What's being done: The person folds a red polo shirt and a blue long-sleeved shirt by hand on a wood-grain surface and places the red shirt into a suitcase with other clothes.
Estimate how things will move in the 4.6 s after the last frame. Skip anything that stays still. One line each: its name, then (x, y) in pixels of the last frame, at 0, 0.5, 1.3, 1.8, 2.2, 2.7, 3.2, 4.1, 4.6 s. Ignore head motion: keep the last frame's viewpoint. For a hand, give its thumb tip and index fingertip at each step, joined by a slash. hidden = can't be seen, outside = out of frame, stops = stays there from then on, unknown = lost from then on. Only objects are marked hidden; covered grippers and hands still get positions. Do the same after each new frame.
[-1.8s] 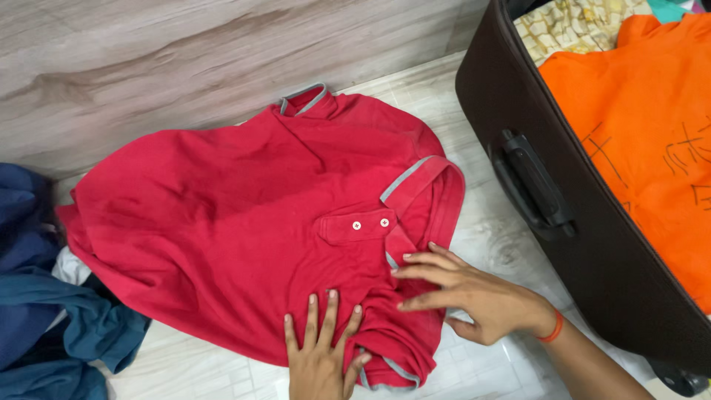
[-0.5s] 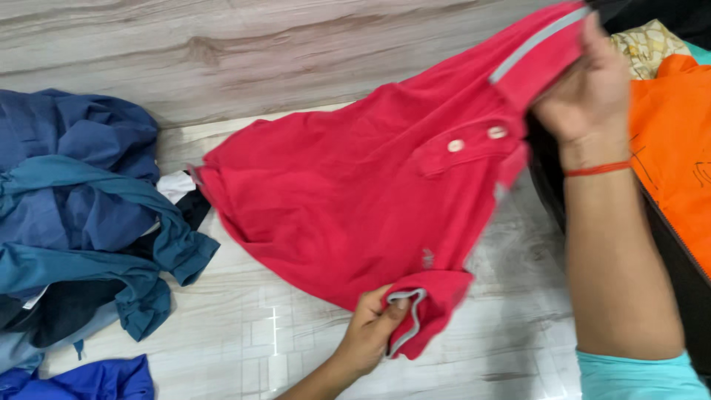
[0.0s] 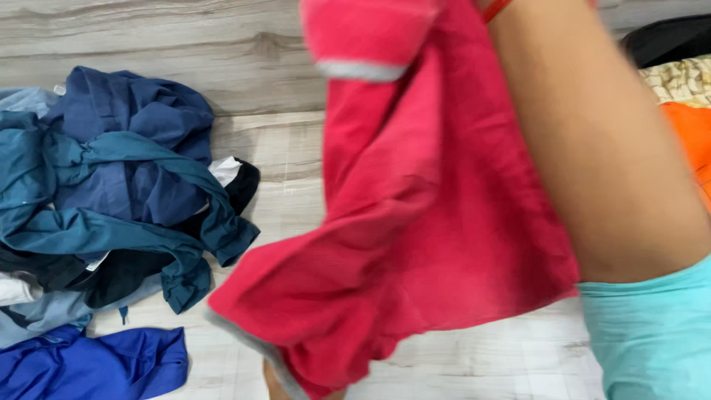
red polo shirt: (417, 200) (406, 209) (394, 219) (398, 249) (413, 237) (410, 211) (405, 198) (403, 210) (401, 212)
right hand: (353, 1)/(320, 9) (498, 201)/(504, 184) (540, 240)/(545, 227) (589, 315)/(603, 304) (547, 176)/(566, 164) (555, 103)/(558, 97) (524, 210)/(526, 198) (523, 131)/(536, 129) (532, 122)/(540, 119)

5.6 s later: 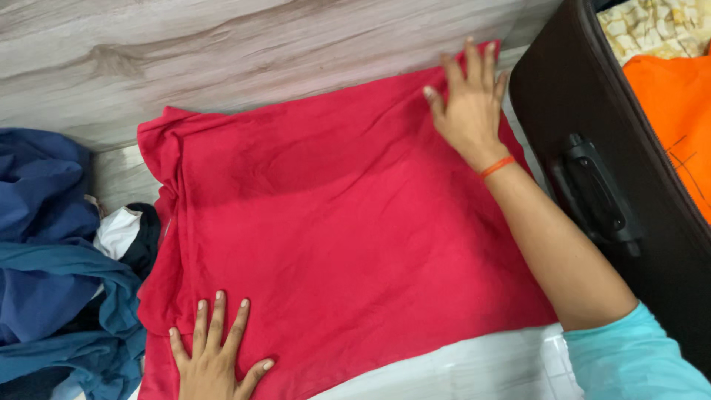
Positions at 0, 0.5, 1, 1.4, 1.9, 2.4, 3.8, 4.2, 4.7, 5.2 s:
red polo shirt: (344, 228) (344, 236) (344, 236) (351, 236) (355, 242) (353, 232) (351, 243) (361, 248) (358, 248) (350, 248)
left hand: (276, 362)/(244, 303) (214, 361)/(168, 326) (198, 360)/(166, 335) (203, 360)/(174, 329) (569, 358)/(588, 284) (533, 294)/(517, 251) (552, 350)/(555, 296) (526, 327)/(532, 306) (561, 363)/(582, 312) (580, 391)/(576, 342)
right hand: (429, 97)/(446, 58) (476, 243)/(488, 188) (550, 294)/(580, 258) (560, 319)/(592, 330) (595, 335)/(562, 320) (549, 286)/(523, 264) (551, 284)/(550, 246) (557, 255)/(528, 232) (507, 173)/(495, 145) (496, 211)/(492, 168)

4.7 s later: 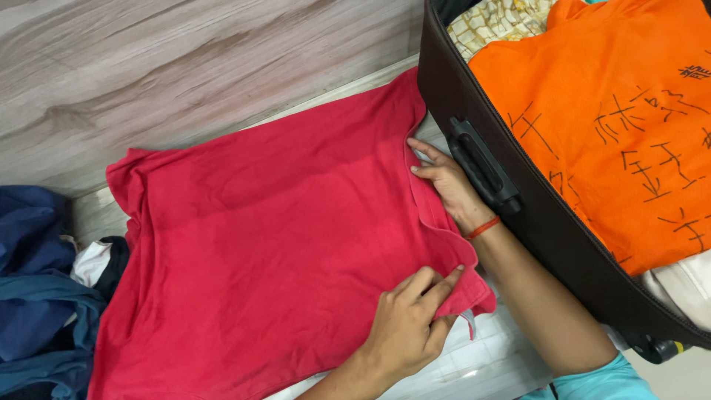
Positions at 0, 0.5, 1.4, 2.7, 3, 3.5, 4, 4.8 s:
red polo shirt: (283, 244) (281, 247) (316, 248) (306, 222) (313, 229) (316, 253) (321, 271) (327, 267)
left hand: (449, 314)/(460, 268) (496, 346)/(489, 303) outside (190, 328)/(165, 303) (184, 371)/(170, 334) outside (141, 242)/(131, 237) (159, 220)/(180, 227)
right hand: (416, 165)/(405, 144) (407, 199)/(396, 162) (485, 340)/(457, 299) (402, 268)/(392, 222) (447, 283)/(445, 227) (426, 310)/(406, 265) (392, 160)/(381, 143) (350, 151)/(347, 136)

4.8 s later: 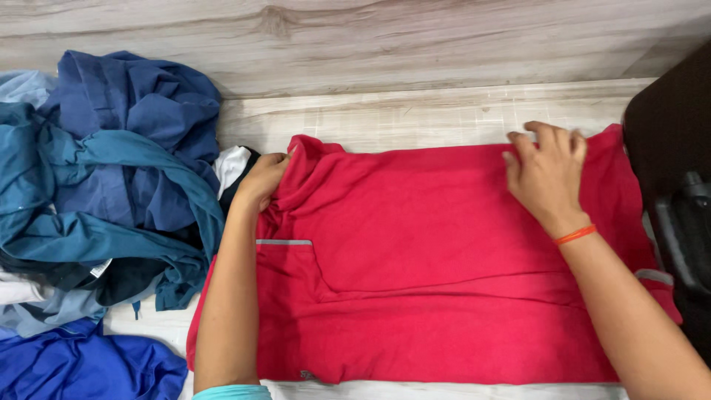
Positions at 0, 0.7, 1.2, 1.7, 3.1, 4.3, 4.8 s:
red polo shirt: (433, 261) (442, 263) (433, 264) (434, 261) (430, 254) (438, 286) (431, 279)
left hand: (294, 150)/(304, 163) (249, 102)/(255, 100) (327, 108)/(323, 109) (314, 122)/(320, 99) (319, 142)/(308, 122) (272, 286)/(257, 282) (259, 192)/(259, 190)
right hand: (511, 156)/(516, 140) (417, 213)/(415, 162) (377, 176)/(377, 156) (344, 124)/(331, 116) (548, 149)/(549, 119) (640, 285)/(644, 259) (615, 206)/(609, 202)

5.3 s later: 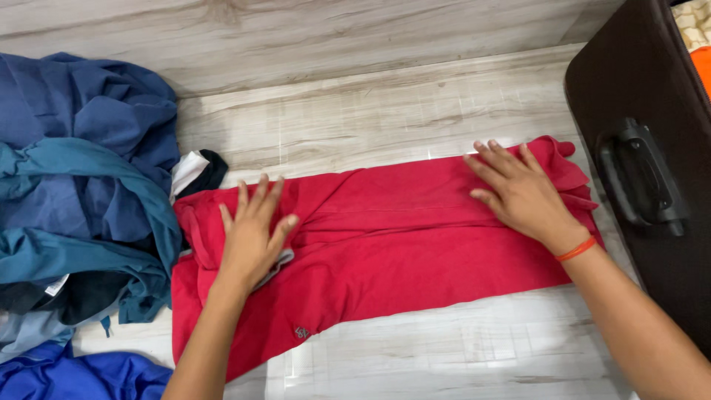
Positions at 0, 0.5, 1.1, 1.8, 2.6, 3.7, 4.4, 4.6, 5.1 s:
red polo shirt: (389, 244) (385, 246) (380, 248) (335, 263) (346, 245) (406, 209) (400, 214) (387, 216) (398, 216)
left hand: (289, 221)/(273, 185) (289, 270)/(268, 217) (341, 287)/(340, 221) (353, 211)/(349, 189) (393, 288)/(379, 293) (403, 118)/(398, 111) (382, 149)/(386, 145) (417, 166)/(414, 160) (363, 185)/(359, 178)
right hand: (485, 184)/(483, 150) (536, 222)/(557, 182) (544, 213)/(551, 182) (441, 304)/(447, 242) (461, 158)/(449, 135) (477, 262)/(475, 255) (461, 269)/(460, 249) (510, 196)/(506, 182) (529, 175)/(517, 142)

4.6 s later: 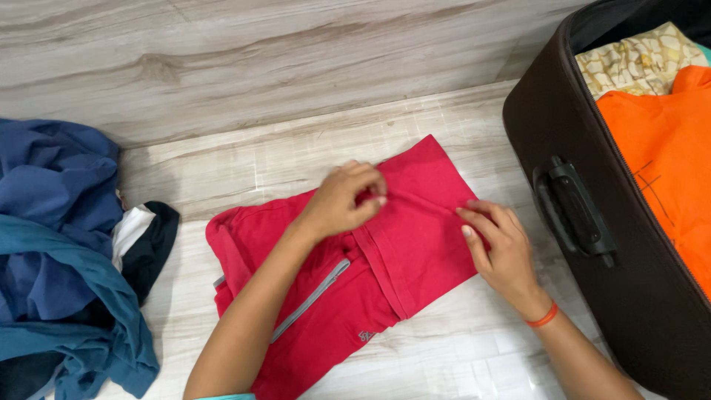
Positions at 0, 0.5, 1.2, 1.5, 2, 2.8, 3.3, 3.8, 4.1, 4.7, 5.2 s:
red polo shirt: (350, 256) (363, 253) (323, 267) (324, 270) (317, 262) (372, 250) (384, 249) (384, 258) (385, 258) (373, 252) (377, 253)
left hand: (375, 205)/(372, 198) (322, 228)/(319, 220) (250, 260)/(265, 238) (273, 265)/(245, 226) (387, 281)/(329, 236) (337, 322)/(320, 301) (324, 247)/(295, 213) (308, 253)/(286, 247) (315, 216)/(304, 207) (354, 273)/(338, 261) (377, 326)/(351, 274)
right hand: (465, 229)/(460, 215) (482, 206)/(468, 175) (321, 344)/(295, 292) (366, 348)/(345, 280) (405, 250)/(377, 228) (445, 258)/(441, 229) (425, 311)/(431, 267) (437, 235)/(446, 200) (428, 181)/(434, 176) (436, 275)/(448, 263) (431, 319)/(440, 308)

